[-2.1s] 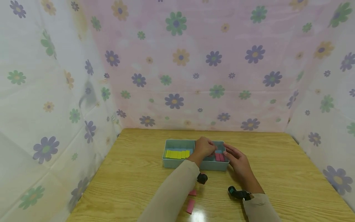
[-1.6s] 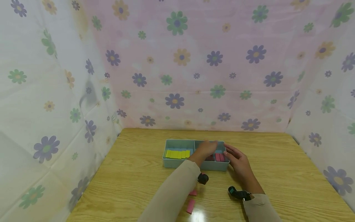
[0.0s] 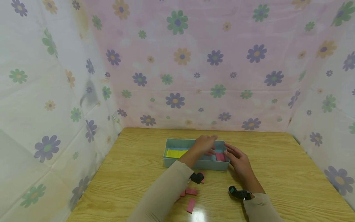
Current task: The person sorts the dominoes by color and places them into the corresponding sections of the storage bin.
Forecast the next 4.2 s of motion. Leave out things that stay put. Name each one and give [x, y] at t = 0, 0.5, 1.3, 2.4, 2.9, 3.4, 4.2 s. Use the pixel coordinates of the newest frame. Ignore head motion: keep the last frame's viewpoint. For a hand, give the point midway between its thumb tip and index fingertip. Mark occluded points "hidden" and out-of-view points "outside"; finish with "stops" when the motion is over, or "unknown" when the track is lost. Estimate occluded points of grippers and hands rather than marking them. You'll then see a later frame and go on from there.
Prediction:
pink domino: [202, 179] [202, 179] [202, 179] [202, 179] [202, 176] [195, 179] [192, 179]
left hand: [220, 138] [214, 144] [202, 160] [206, 175] [205, 180] [197, 181] [196, 179]

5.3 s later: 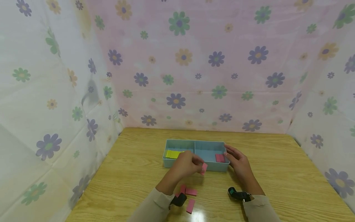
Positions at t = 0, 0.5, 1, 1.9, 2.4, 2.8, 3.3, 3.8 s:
pink domino: [204, 168] [207, 158] [209, 151] [213, 150] [212, 152] [212, 153] [213, 158] [213, 158]
left hand: [208, 168] [211, 156] [211, 149] [217, 150] [215, 152] [215, 154] [216, 149] [220, 141]

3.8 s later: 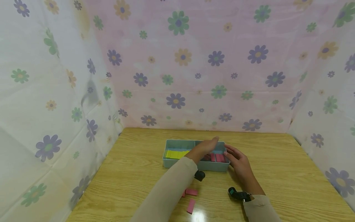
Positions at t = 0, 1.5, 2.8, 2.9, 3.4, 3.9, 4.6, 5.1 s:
pink domino: [175, 199] [175, 199] [175, 199] [175, 199] [174, 200] [173, 193] [174, 189] [174, 188]
left hand: [220, 141] [217, 139] [187, 184] [186, 187] [181, 194] [179, 188] stops

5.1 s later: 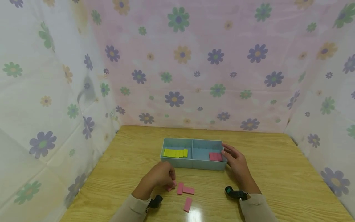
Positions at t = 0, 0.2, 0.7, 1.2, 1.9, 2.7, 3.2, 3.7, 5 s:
pink domino: [171, 187] [172, 186] [175, 181] [184, 171] [194, 156] [206, 146] [207, 148] [208, 149] [207, 156]
left hand: [177, 186] [178, 184] [180, 179] [189, 169] [198, 153] [209, 144] [212, 146] [213, 148] [211, 150]

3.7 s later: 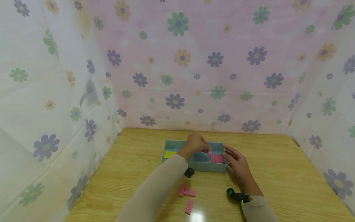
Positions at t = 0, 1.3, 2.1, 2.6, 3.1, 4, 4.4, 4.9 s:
pink domino: [209, 151] [208, 158] stops
left hand: [213, 149] [212, 152] [220, 146] [219, 146] [219, 146] [216, 148] [206, 155] [191, 179]

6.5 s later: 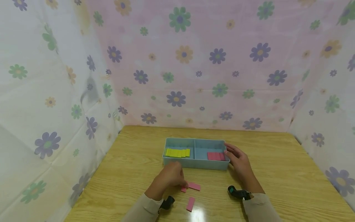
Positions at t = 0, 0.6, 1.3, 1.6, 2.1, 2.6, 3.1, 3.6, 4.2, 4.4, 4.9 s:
pink domino: [185, 187] [184, 187] [185, 184] [185, 183] [190, 174] [196, 165] [198, 154] [200, 148] [204, 148] stops
left hand: [188, 187] [190, 186] [190, 185] [191, 183] [196, 173] [200, 163] [202, 153] [204, 147] [209, 147] [209, 149] [208, 150]

